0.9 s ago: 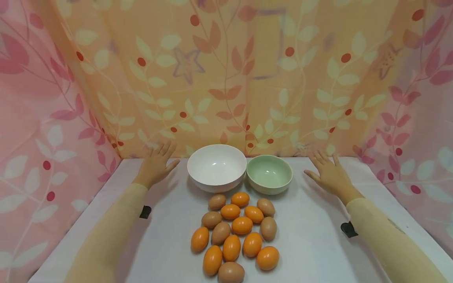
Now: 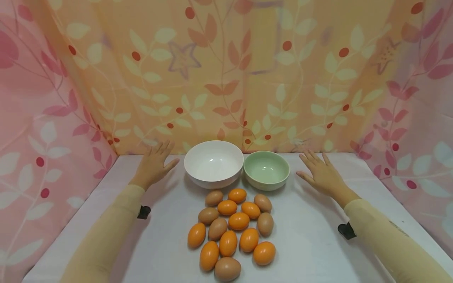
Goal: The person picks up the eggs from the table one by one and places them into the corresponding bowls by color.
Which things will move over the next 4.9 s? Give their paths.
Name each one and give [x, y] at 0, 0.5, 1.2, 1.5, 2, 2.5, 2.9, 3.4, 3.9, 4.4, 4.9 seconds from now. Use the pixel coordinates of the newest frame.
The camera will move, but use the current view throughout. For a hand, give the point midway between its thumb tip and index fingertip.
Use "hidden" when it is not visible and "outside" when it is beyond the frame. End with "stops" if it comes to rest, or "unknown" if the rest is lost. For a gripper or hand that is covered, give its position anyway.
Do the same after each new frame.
left hand: [174, 152] [179, 153] [186, 153] [185, 153] [185, 153] [182, 156] [182, 158] [183, 159] stops
right hand: [300, 164] [300, 169] [295, 171] [291, 175] [289, 179] [283, 185] [282, 186] [279, 190] [274, 195] [265, 199] [262, 199]

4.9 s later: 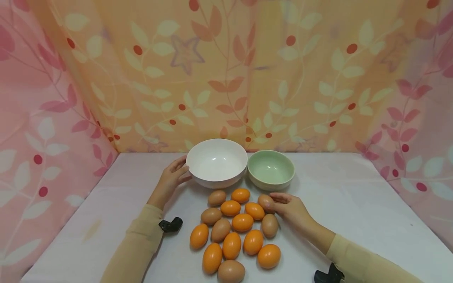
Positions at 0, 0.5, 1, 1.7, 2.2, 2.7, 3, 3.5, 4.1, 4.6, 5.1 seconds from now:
brown egg: [267, 203] [267, 203] [270, 202] [268, 190] [267, 178] [268, 170] [268, 166] [266, 165] [262, 165] [261, 163] [259, 167]
right hand: [266, 200] [266, 201] [270, 200] [267, 188] [267, 174] [268, 167] [270, 164] [267, 162] [262, 162] [261, 161] [258, 166]

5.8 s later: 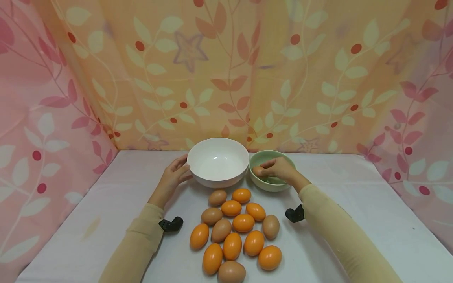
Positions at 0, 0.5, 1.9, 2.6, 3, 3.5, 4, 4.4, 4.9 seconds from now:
right hand: [259, 171] [259, 172] [271, 173] [276, 193] [277, 201] [278, 205] [274, 210] [273, 215] [270, 219]

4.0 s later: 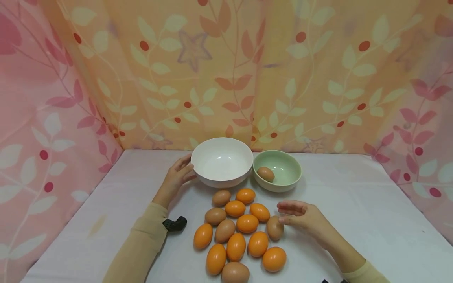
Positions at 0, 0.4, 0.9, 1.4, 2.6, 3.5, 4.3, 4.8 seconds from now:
brown egg: [275, 228] [275, 228] [275, 228] [275, 228] [275, 229] [274, 230] [276, 227] [278, 215]
right hand: [278, 211] [277, 216] [274, 220] [274, 222] [273, 226] [273, 227] [275, 223] [278, 210]

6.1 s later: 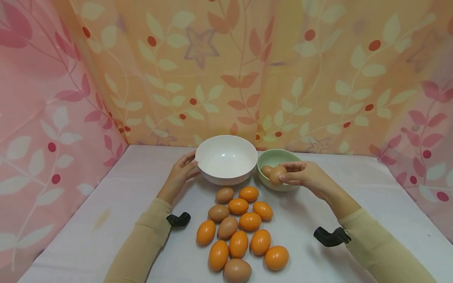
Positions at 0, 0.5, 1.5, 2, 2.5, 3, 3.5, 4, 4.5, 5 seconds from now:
brown egg: [278, 175] [275, 167] [277, 160] [275, 161] [274, 163] [273, 165] [273, 165] [273, 166] stops
right hand: [279, 172] [275, 162] [278, 156] [275, 158] [274, 160] [273, 162] [273, 163] [274, 163] [279, 163] [281, 173]

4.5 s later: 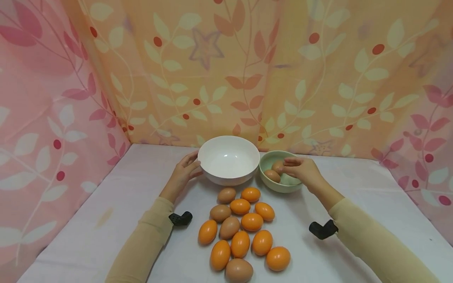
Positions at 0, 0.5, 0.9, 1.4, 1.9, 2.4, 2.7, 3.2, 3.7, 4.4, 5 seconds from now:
orange egg: [265, 211] [265, 211] [265, 211] [265, 211] [265, 211] [265, 211] [265, 211] [265, 211] [265, 212] [265, 210] [255, 193]
right hand: [282, 164] [283, 174] [280, 182] [274, 192] [271, 197] [268, 203] [267, 204] [265, 206] [263, 210] [264, 208] [254, 189]

